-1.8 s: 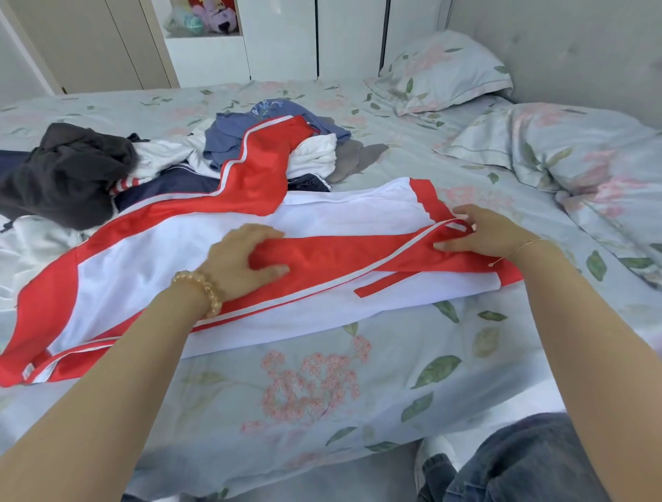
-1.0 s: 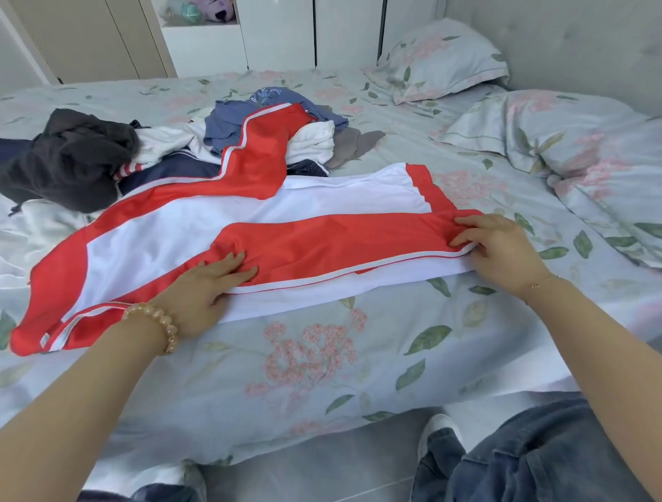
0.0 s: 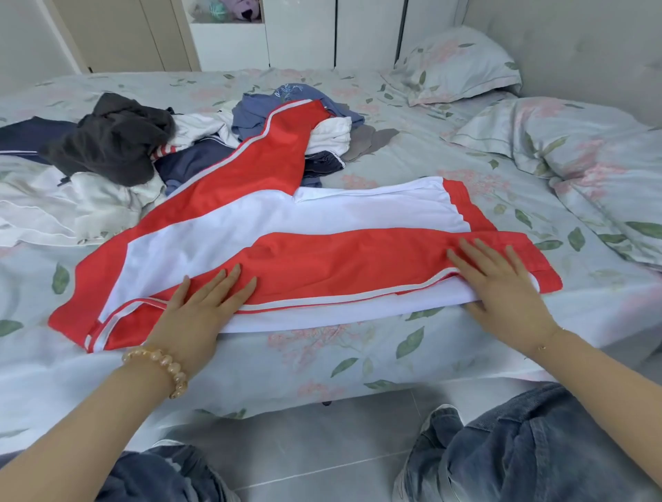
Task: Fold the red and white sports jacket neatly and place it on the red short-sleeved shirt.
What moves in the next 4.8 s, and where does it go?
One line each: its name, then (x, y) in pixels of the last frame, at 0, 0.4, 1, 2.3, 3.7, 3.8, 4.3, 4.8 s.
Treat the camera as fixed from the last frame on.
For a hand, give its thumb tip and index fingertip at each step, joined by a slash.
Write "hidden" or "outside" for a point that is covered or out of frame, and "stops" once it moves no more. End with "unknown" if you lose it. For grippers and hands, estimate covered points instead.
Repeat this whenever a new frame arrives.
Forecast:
red and white sports jacket: (295, 246) (294, 251) (293, 253) (306, 264) (287, 253) (287, 253) (271, 252) (283, 264)
left hand: (201, 330)/(249, 276) (106, 348)/(162, 292) (140, 314)/(125, 335) (321, 200)/(325, 188) (366, 236)/(348, 248) (372, 234)/(356, 229) (350, 243)/(353, 229) (175, 230)/(166, 214)
right hand: (468, 298)/(451, 254) (365, 320)/(319, 288) (363, 300)/(350, 269) (429, 196)/(415, 180) (460, 224)/(462, 233) (435, 205)/(430, 209) (418, 223)/(426, 214) (283, 178)/(292, 184)

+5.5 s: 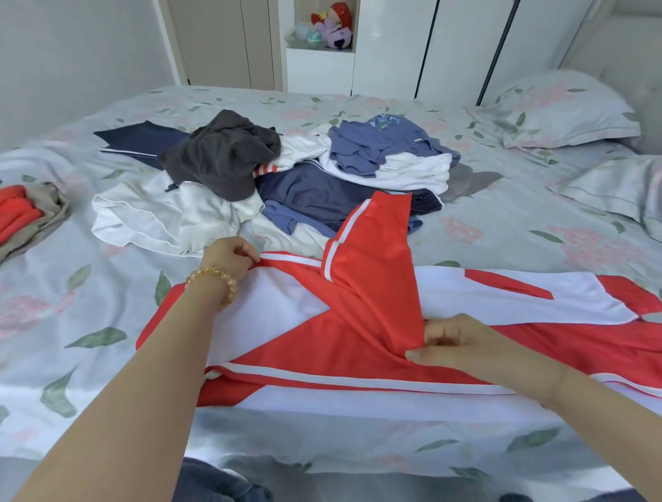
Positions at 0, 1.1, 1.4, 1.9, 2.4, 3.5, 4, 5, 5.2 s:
red and white sports jacket: (362, 326) (372, 326) (380, 326) (385, 321) (398, 315) (396, 335) (402, 333) (422, 330) (435, 329)
left hand: (245, 263)/(256, 259) (307, 264)/(306, 266) (338, 273)/(334, 248) (339, 283)/(338, 268) (313, 249)/(317, 253) (282, 253)/(277, 248) (271, 244)/(261, 253) (225, 369)/(199, 386) (226, 357)/(222, 349)
right hand: (406, 357)/(410, 369) (413, 175)/(400, 168) (463, 157)/(430, 155) (508, 167)/(488, 156) (608, 164)/(556, 163) (474, 297)/(473, 275) (451, 316)/(447, 279) (334, 387)/(317, 369) (363, 364)/(340, 349)

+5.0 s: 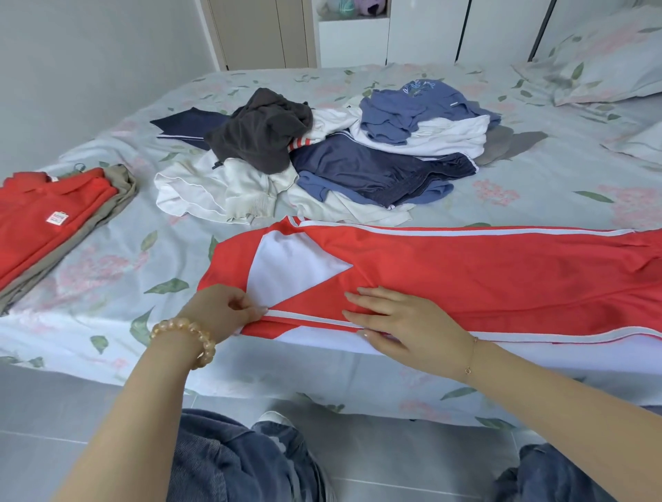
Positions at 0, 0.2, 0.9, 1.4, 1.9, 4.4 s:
red and white sports jacket: (445, 282) (458, 282) (427, 296) (444, 294) (411, 280) (372, 253)
left hand: (268, 312)/(247, 324) (268, 302)/(264, 295) outside outside (534, 177)/(610, 190) (313, 244)/(304, 261)
right hand: (361, 329)/(346, 316) (386, 309)/(365, 295) outside outside (631, 171)/(595, 165) (419, 184)/(413, 194)

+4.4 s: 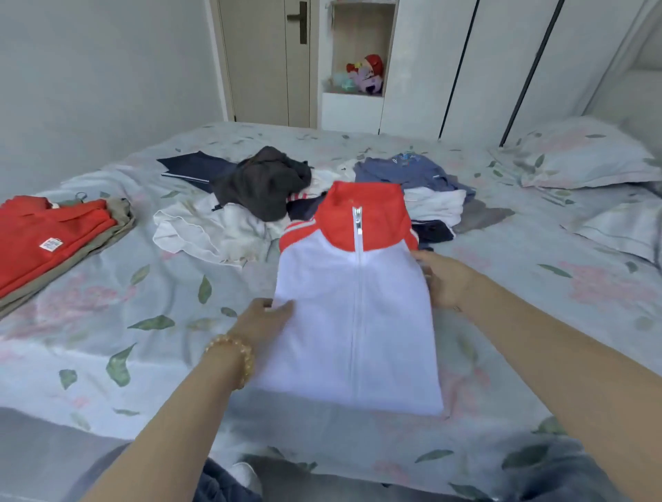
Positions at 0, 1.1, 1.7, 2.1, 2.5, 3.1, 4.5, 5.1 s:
red and white sports jacket: (357, 305) (349, 325) (347, 322) (353, 318) (300, 282) outside outside outside
left hand: (303, 293)/(292, 308) (302, 248)/(291, 261) (295, 256)/(282, 259) (324, 272)/(303, 290) (258, 227)/(257, 217) outside outside outside
right hand: (402, 246)/(396, 254) (402, 257)/(398, 269) (403, 248)/(412, 261) (385, 289)/(378, 293) (337, 249)/(336, 235) (32, 199)/(67, 167) outside/(50, 223) outside/(10, 230)

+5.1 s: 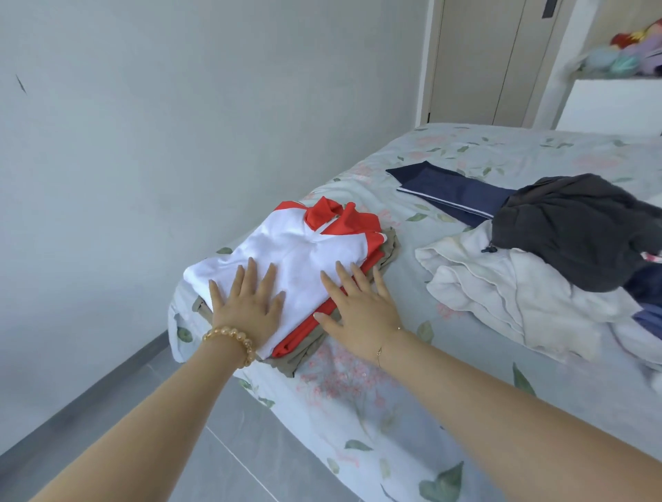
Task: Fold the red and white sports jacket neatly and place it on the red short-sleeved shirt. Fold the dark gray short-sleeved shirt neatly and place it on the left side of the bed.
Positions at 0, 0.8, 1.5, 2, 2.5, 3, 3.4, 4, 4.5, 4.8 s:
red and white sports jacket: (290, 264) (604, 341) stops
dark gray shorts with yellow print: (579, 228) (579, 228) (579, 228) (575, 222) outside outside outside outside outside outside
left hand: (281, 289)/(273, 260) outside outside (632, 265)/(625, 237) outside outside outside outside unknown
right hand: (316, 308)/(323, 268) outside outside outside outside outside outside outside outside unknown

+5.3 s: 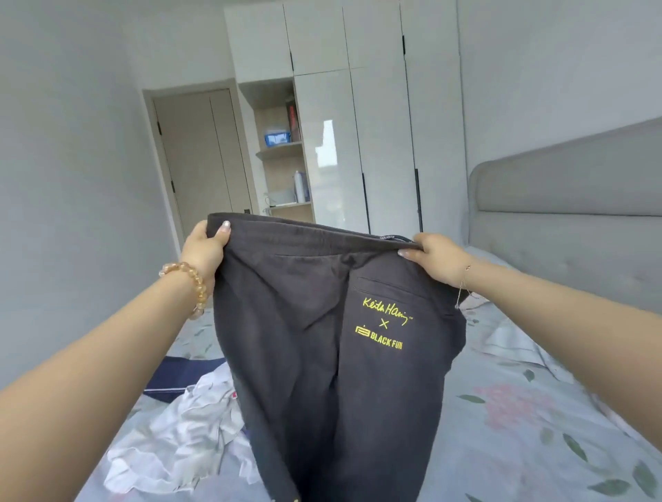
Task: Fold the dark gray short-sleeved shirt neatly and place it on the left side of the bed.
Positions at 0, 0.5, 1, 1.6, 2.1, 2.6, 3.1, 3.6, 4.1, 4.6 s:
dark gray shorts with yellow print: (336, 352) (367, 355) (470, 288) (451, 427) (389, 467) (364, 482) (375, 500) (391, 500) (405, 487) (419, 494)
left hand: (228, 219)/(231, 220) (266, 226)/(267, 230) (354, 172)/(351, 176) (292, 381)/(289, 388) (335, 459)/(308, 438) (281, 476)/(258, 449) outside outside outside outside
right hand: (398, 249)/(417, 260) (453, 324)/(444, 313) (545, 188)/(564, 189) (393, 476)/(394, 462) outside outside outside outside (597, 492)/outside outside

